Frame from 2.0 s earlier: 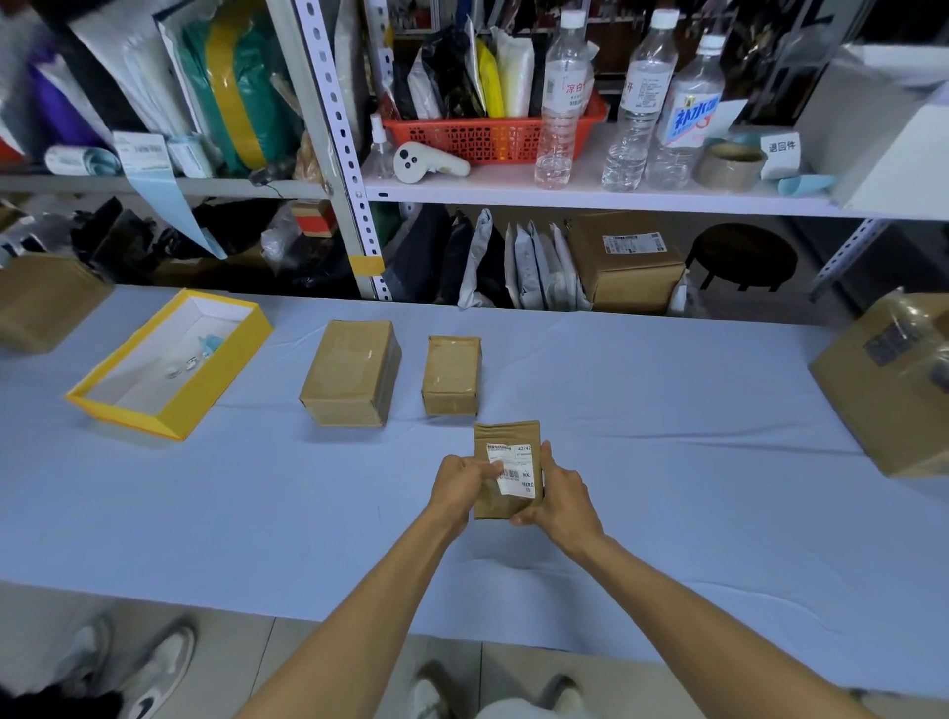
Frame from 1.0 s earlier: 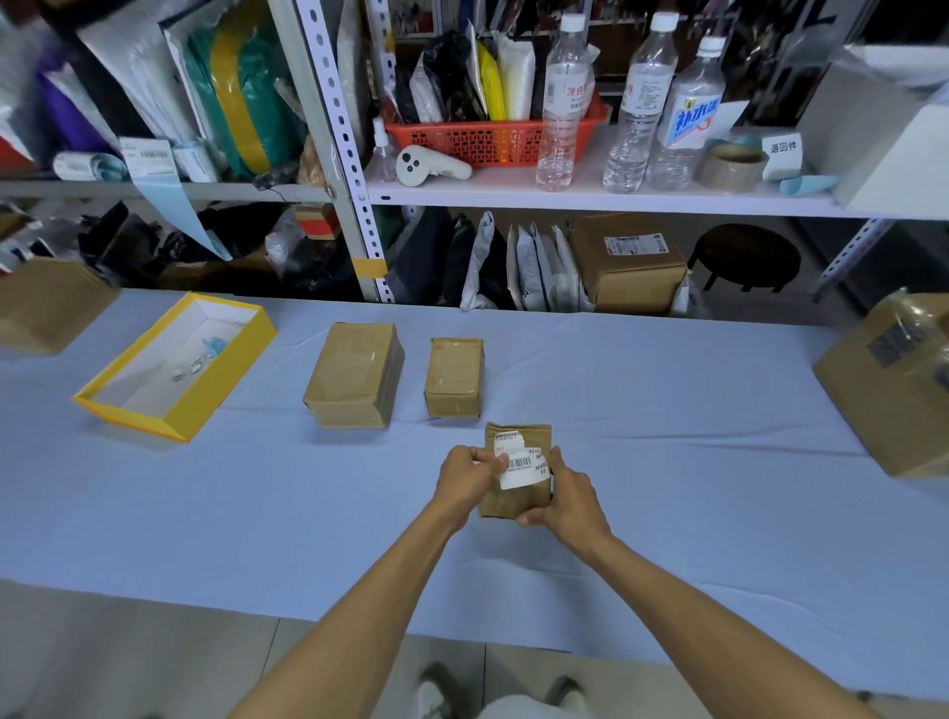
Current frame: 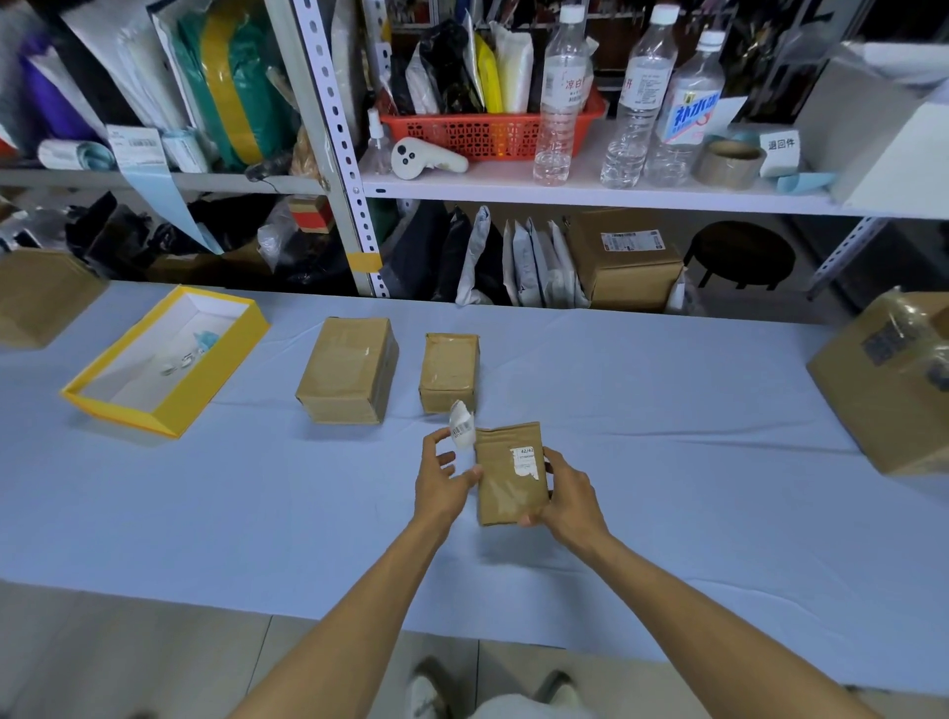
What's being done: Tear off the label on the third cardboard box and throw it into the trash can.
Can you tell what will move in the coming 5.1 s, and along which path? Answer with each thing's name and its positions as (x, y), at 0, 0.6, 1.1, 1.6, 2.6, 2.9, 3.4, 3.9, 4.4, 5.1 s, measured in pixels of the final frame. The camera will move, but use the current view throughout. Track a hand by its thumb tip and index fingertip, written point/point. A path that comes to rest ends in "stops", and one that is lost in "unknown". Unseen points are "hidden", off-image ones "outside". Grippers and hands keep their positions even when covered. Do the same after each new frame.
white shipping label: (463, 427) (472, 425) (485, 417) (459, 433) (480, 421) stops
left hand: (482, 467)/(453, 431) (496, 478)/(468, 424) (497, 462)/(471, 423) (459, 442)/(449, 443) (516, 482)/(531, 450) (517, 480)/(534, 453) (502, 483)/(527, 449) (507, 482)/(517, 440) (519, 475)/(496, 415) (523, 477)/(489, 415)
right hand: (517, 526)/(533, 451) (518, 492)/(536, 453) (521, 494)/(535, 455) (523, 496)/(533, 453) (525, 498)/(530, 457) (525, 500)/(524, 464) (522, 500)/(523, 468) (528, 487)/(526, 454) (537, 483)/(536, 453) (550, 484)/(526, 463)

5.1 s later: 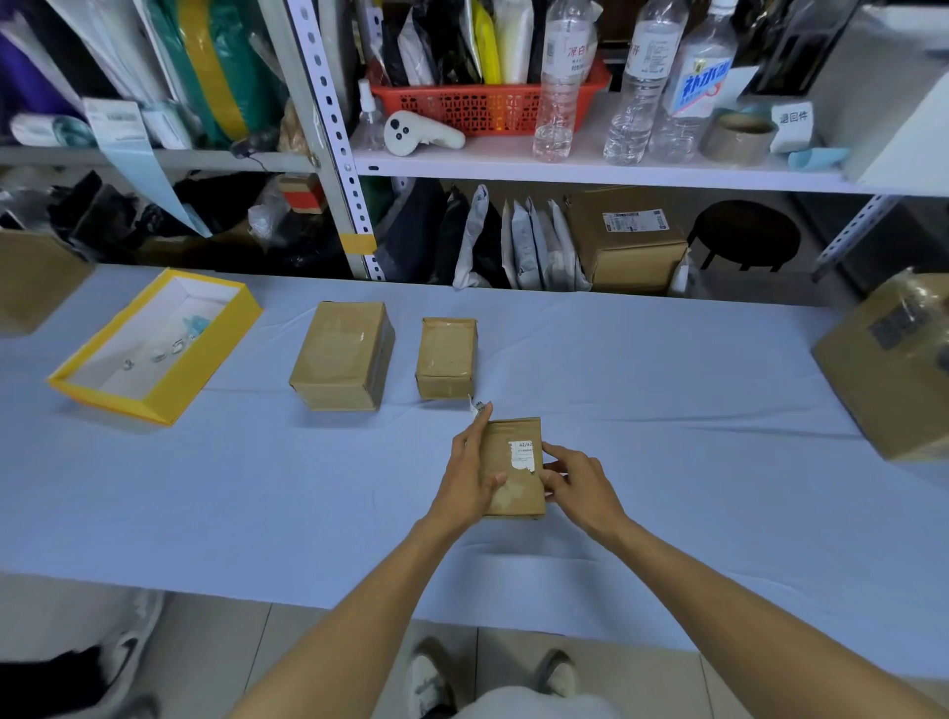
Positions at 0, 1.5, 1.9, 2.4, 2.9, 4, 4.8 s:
white shipping label: (477, 406) (481, 410) (483, 413) (482, 416) (474, 418) (471, 418) (464, 421)
left hand: (522, 466)/(487, 402) (532, 473)/(533, 473) (526, 465)/(528, 469) (515, 459)/(516, 464) (501, 459)/(511, 459) (481, 453)/(463, 415) (479, 455)/(460, 417)
right hand: (549, 472)/(525, 450) (530, 514)/(525, 452) (528, 516)/(531, 433) (531, 516)/(533, 441) (532, 514)/(538, 438) (494, 481)/(542, 454) (518, 460)/(543, 459)

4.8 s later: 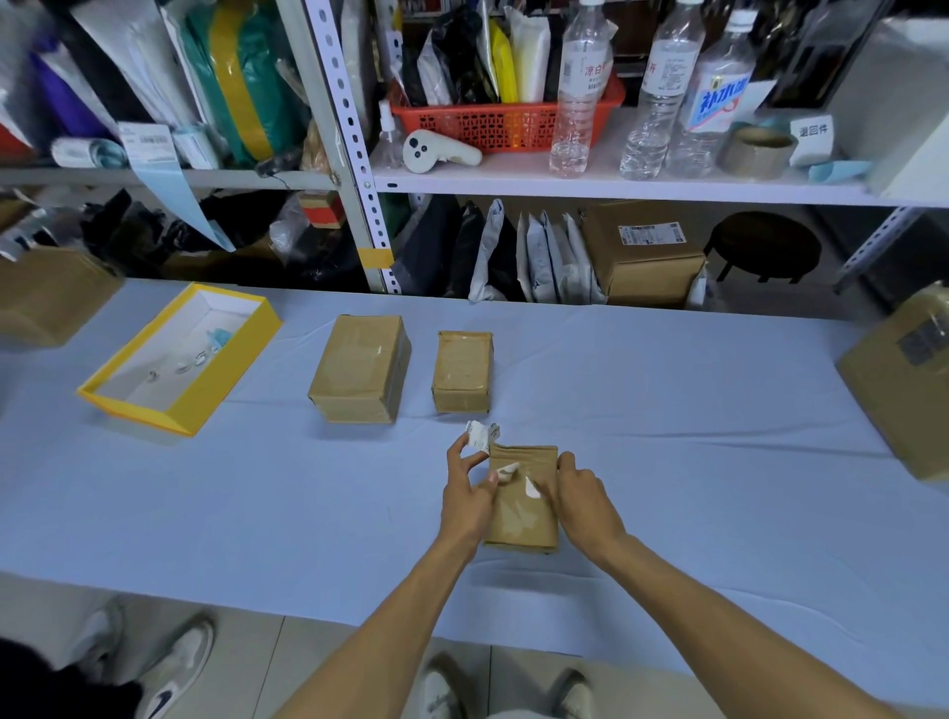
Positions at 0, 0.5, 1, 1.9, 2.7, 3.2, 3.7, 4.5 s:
left hand: (496, 470)/(477, 432) (503, 462)/(480, 420) (495, 468)/(493, 429) (511, 466)/(499, 423) (515, 480)/(530, 457) (493, 470)/(515, 477) (527, 466)/(504, 476) (542, 483)/(499, 458)
right hand: (535, 475)/(560, 474) (530, 481)/(559, 478) (520, 494)/(548, 475) (543, 468)/(557, 453) (535, 492)/(550, 460) (539, 528)/(541, 469) stops

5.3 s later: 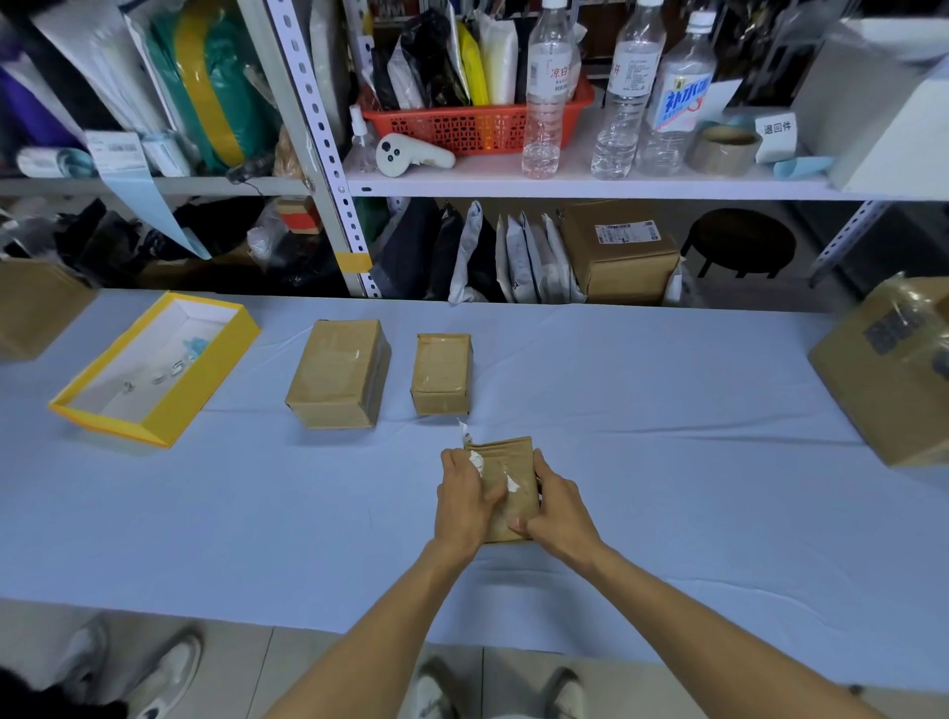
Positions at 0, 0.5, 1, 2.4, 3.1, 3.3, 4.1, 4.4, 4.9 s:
white shipping label: (466, 436) (478, 427) (486, 430) (486, 446) (510, 443) (510, 444) (481, 428) (438, 432) (455, 458)
left hand: (503, 475)/(476, 465) (519, 482)/(504, 468) (520, 476)/(501, 467) (482, 446)/(464, 439) (524, 481)/(513, 479) (518, 477)/(509, 481) (481, 446)/(483, 455) (433, 447)/(439, 452) (455, 470)/(463, 473)
right hand: (513, 527)/(522, 455) (512, 517)/(527, 461) (515, 515)/(535, 454) (509, 516)/(540, 444) (513, 507)/(524, 466) (510, 503)/(528, 456) (512, 512)/(533, 456) (516, 513)/(520, 472) (487, 528)/(530, 427)

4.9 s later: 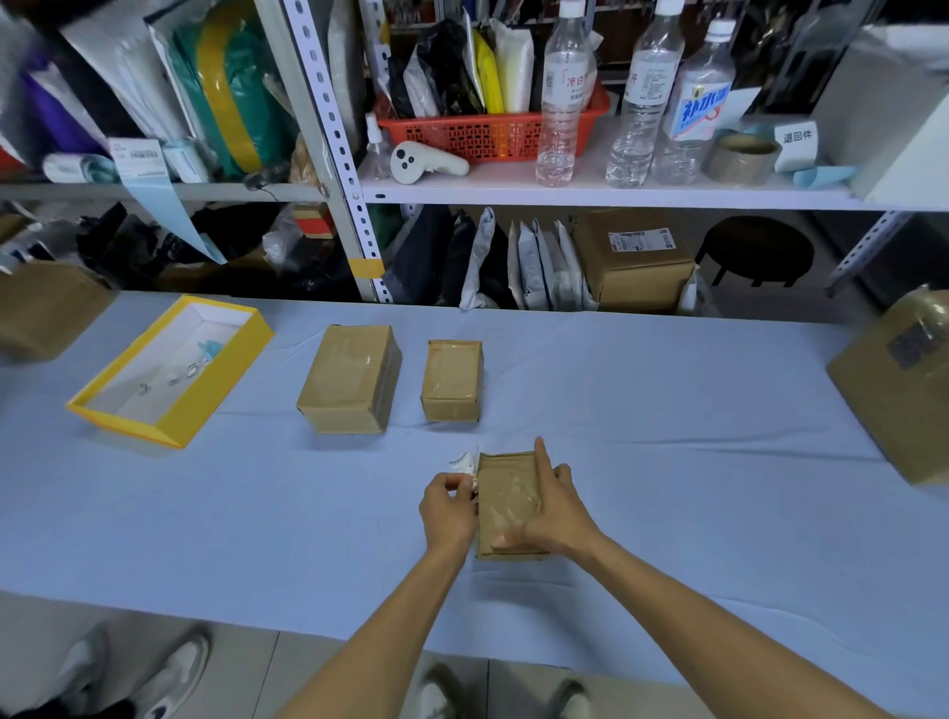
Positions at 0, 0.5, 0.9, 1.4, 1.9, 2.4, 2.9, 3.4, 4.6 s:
white shipping label: (464, 467) (469, 467) (464, 468) (426, 436) (478, 426) (535, 423) (555, 425) (612, 409) outside
left hand: (464, 479)/(472, 482) (470, 473)/(479, 481) (458, 476)/(466, 482) (414, 452)/(425, 455) (487, 429)/(474, 424) (525, 414)/(537, 418) (556, 426)/(552, 430) (610, 410)/(613, 407) outside
right hand: (496, 540)/(540, 437) (488, 495)/(540, 453) (493, 509)/(532, 450) (517, 477)/(536, 447) (493, 439)/(493, 432) (542, 431)/(541, 429) (567, 429)/(562, 422) (622, 418)/(621, 416) outside

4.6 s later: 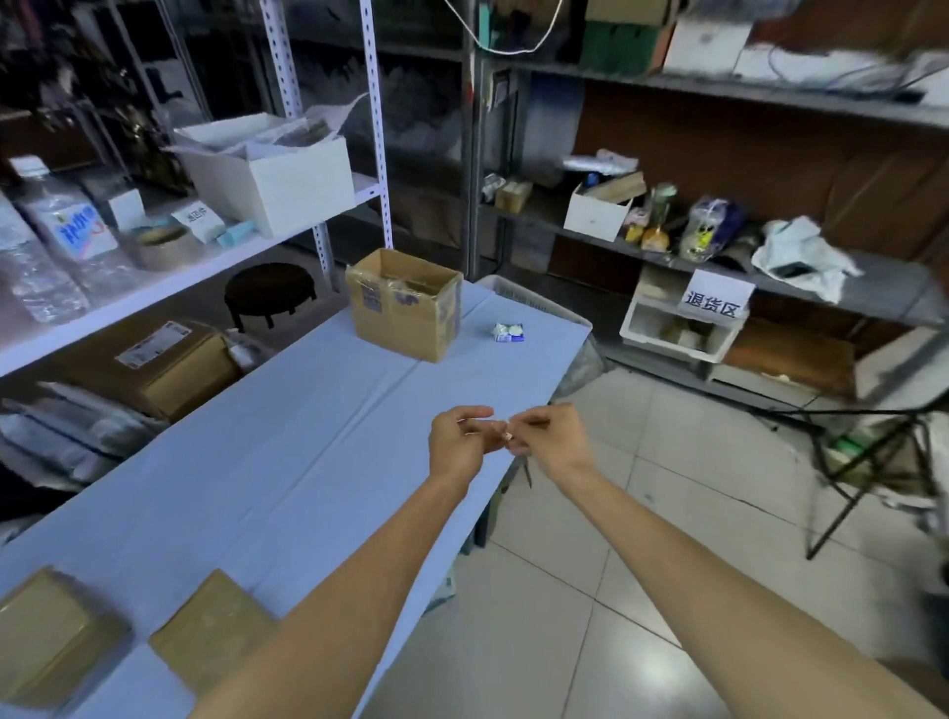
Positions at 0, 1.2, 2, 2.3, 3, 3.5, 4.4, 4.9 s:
white shipping label: (507, 434) (464, 261) (411, 249) hidden hidden hidden hidden hidden
left hand: (498, 427)/(491, 416) (466, 262)/(464, 260) (396, 236)/(393, 240) (386, 241)/(385, 239) (365, 269)/(361, 265) (252, 386)/(245, 376) (30, 660)/(35, 643) (164, 641)/(147, 672)
right hand: (511, 428)/(509, 433) (472, 266)/(468, 261) (415, 239)/(413, 245) (426, 241)/(419, 239) (398, 266)/(402, 264) (295, 368)/(286, 358) (177, 527)/(181, 512) (210, 607)/(223, 565)

